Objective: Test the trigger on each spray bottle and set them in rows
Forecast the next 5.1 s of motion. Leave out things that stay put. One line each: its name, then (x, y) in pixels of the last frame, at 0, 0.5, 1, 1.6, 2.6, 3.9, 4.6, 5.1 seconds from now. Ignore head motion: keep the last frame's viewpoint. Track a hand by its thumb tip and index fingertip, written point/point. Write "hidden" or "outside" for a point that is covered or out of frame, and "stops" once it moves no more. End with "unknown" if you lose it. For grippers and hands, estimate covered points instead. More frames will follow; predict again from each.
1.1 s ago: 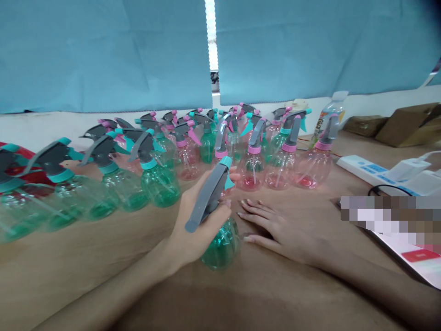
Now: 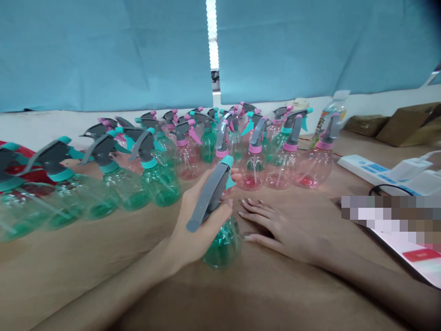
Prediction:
green spray bottle with gray and teal sprayer: (219, 221) (218, 224) (219, 222) (219, 221) (219, 221) (220, 222) (215, 222) (186, 204)
left hand: (231, 202)/(233, 187) (225, 205)/(235, 198) (228, 201)/(230, 195) (232, 203)/(233, 188) (230, 202)/(231, 192) (230, 199)/(231, 192) (225, 199)/(228, 191) (195, 192)/(183, 160)
right hand: (249, 240)/(239, 212) (249, 241)/(239, 213) (248, 240)/(238, 212) (249, 241)/(238, 212) (248, 241)/(239, 212) (249, 241)/(239, 212) (236, 248)/(231, 204) (179, 228)/(193, 196)

